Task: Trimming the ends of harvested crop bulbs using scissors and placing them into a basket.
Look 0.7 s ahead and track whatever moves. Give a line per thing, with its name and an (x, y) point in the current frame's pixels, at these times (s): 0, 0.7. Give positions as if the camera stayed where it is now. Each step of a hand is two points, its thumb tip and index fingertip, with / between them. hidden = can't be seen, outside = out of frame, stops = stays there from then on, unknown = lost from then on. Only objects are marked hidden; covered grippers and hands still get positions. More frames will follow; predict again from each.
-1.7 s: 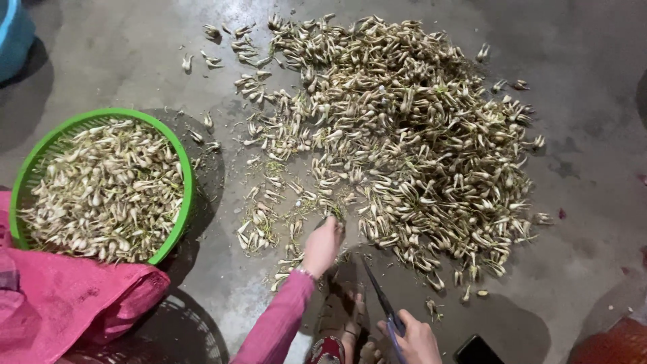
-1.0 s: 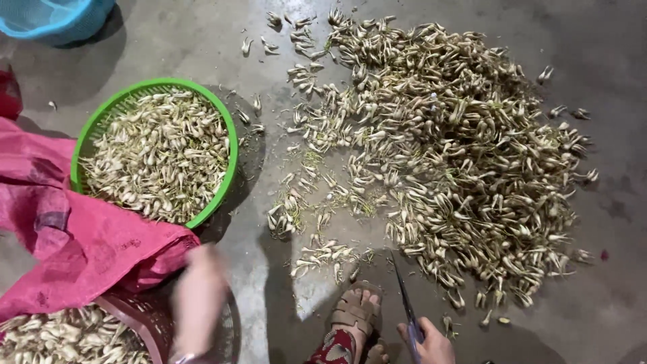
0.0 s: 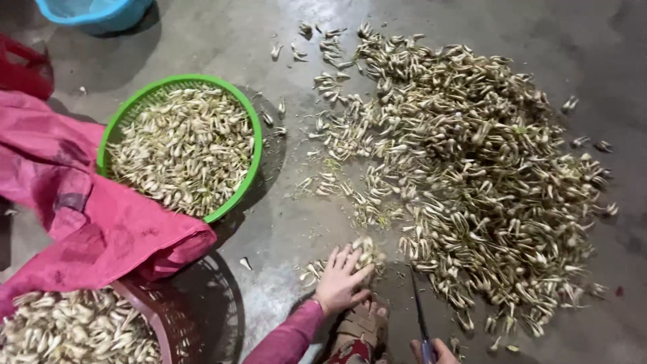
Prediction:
handful of small bulbs and trimmings: (365, 256) (276, 193)
left hand: (369, 288)/(372, 256) (275, 191)/(275, 189)

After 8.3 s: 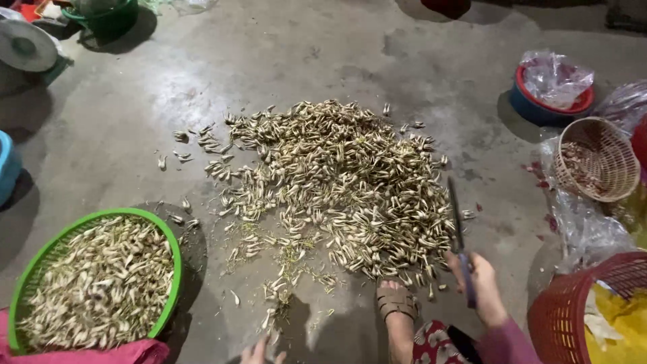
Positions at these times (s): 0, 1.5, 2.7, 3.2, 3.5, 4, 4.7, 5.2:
purple-handled scissors: (460, 246) (461, 257) (392, 286) (388, 308) (384, 302) (385, 296) (383, 293) (381, 298)
handful of pale bulbs: hidden hidden (318, 244) (334, 280) (343, 293) (303, 270) (311, 273) (303, 274)
left hand: (287, 346)/(268, 322) (318, 260)/(315, 236) (325, 249)/(325, 246) (327, 285)/(328, 275) (347, 295)/(351, 289) (310, 275)/(311, 269) (320, 276)/(314, 271) (305, 277)/(300, 267)
right hand: (458, 263)/(452, 262) (452, 268)/(465, 273) (396, 309)/(401, 302) (390, 323)/(394, 311) (382, 319)/(392, 308) (383, 311)/(388, 301) (383, 309)/(386, 294) (382, 315)/(396, 309)

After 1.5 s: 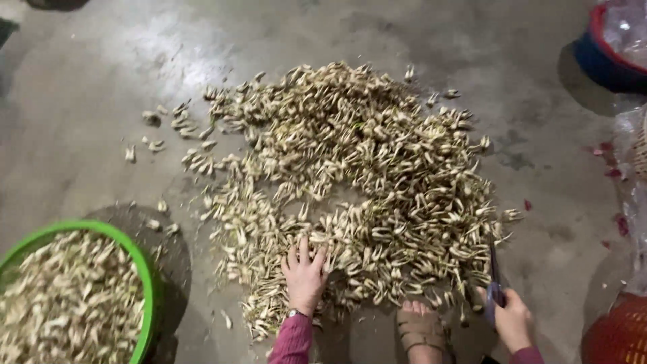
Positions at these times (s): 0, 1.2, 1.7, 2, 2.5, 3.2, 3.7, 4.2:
purple-handled scissors: (494, 281) (406, 314) (398, 343) (394, 338) (396, 330) (394, 326) (392, 332) (386, 337)
handful of pale bulbs: hidden (322, 255) (337, 311) (347, 325) (301, 288) (311, 295) (300, 300) (336, 329)
left hand: (322, 271)/(320, 244) (330, 261)/(331, 258) (328, 319)/(331, 302) (352, 328)/(356, 319) (309, 295)/(312, 288) (321, 301)/(315, 292) (302, 305)/(298, 289) (341, 336)/(348, 332)
right hand: (482, 294)/(495, 299) (408, 344)/(415, 333) (399, 363)/(406, 346) (390, 361)/(404, 346) (393, 352)/(399, 333) (393, 350)/(398, 325) (391, 356)/(408, 346) outside/(401, 344)

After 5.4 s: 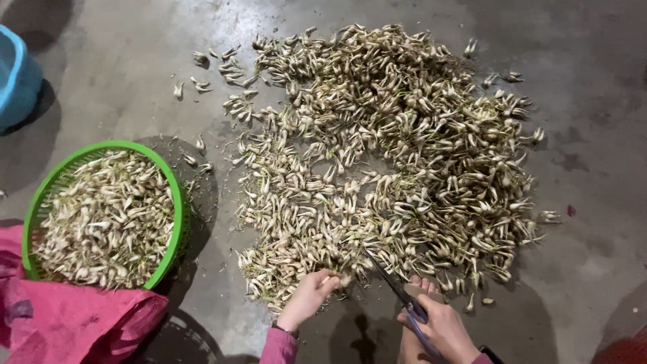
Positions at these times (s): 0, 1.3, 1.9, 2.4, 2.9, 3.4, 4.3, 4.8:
purple-handled scissors: (403, 297) (410, 297) (422, 292) (416, 287) (432, 280) (428, 276) (444, 274) (437, 281)
handful of pale bulbs: (336, 281) (317, 240) (353, 223) (368, 261) (350, 187) (370, 217) (330, 174) (383, 235)
left hand: (333, 275)/(338, 272) (324, 239)/(326, 237) (359, 226)/(361, 223) (378, 261)/(382, 259) (356, 195)/(357, 191) (376, 221)/(381, 214) (338, 181)/(332, 177) (391, 234)/(398, 231)
right hand: (400, 319)/(418, 316) (407, 318)/(417, 310) (417, 311)/(424, 288) (409, 307)/(425, 297) (432, 300)/(444, 302) (421, 294)/(440, 290) (439, 286)/(453, 292) (431, 297)/(441, 289)

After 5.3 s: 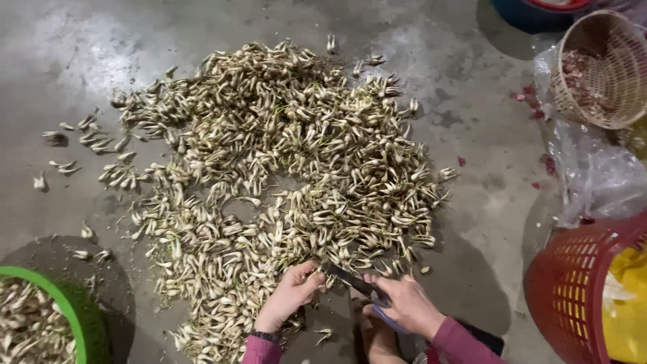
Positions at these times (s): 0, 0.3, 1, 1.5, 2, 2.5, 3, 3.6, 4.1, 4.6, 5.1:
purple-handled scissors: (368, 290) (378, 280) (374, 280) (360, 290) (376, 277) (378, 276) (360, 287) (378, 277) (370, 299) (358, 308) (333, 320)
handful of pale bulbs: (314, 273) (280, 235) (273, 226) (309, 273) (244, 208) (278, 222) (310, 276) (289, 190) (281, 248) (299, 291) outside
left hand: (321, 278)/(326, 272) (291, 230)/(287, 240) (283, 227)/(282, 224) (316, 274)/(318, 262) (257, 205)/(251, 216) (288, 220)/(289, 222) (322, 277)/(313, 284) (299, 194)/(290, 187) (285, 246)/(287, 231) (303, 289)/(303, 281) outside
right hand: (364, 311)/(378, 291) (375, 298)/(386, 288) (378, 294)/(378, 294) (354, 310)/(365, 284) (374, 297)/(386, 290) (377, 297)/(387, 292) (359, 309)/(366, 285) (379, 295)/(391, 293) (366, 309)/(364, 291) (354, 326)/(361, 311) (332, 339)/(338, 321)

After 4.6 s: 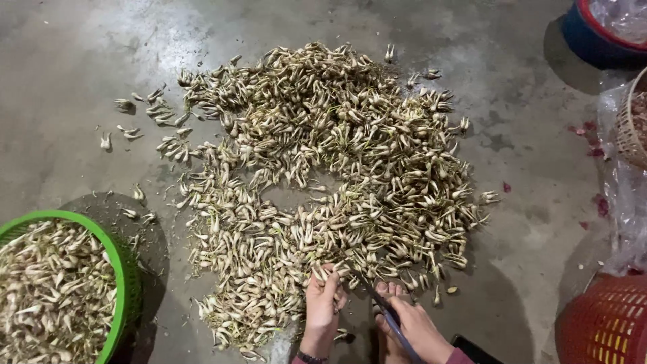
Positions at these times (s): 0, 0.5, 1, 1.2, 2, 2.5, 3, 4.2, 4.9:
purple-handled scissors: (382, 304) (354, 314) (342, 320) (350, 311) (329, 334) (346, 273) (341, 332) (336, 340) (316, 350)
handful of pale bulbs: (330, 276) outside hidden hidden hidden hidden hidden hidden hidden
left hand: (334, 275)/(334, 267) outside outside outside (232, 318)/(232, 303) (209, 356)/(214, 336) (255, 347)/(256, 331) (236, 325)/(225, 320) (249, 334)/(250, 325)
right hand: (377, 320)/(385, 308) (351, 331)/(358, 316) outside/(297, 354) (344, 324)/(360, 313) (329, 354)/(346, 345) (352, 295)/(367, 291) (347, 363)/(364, 352) outside/(355, 356) outside/(332, 355)

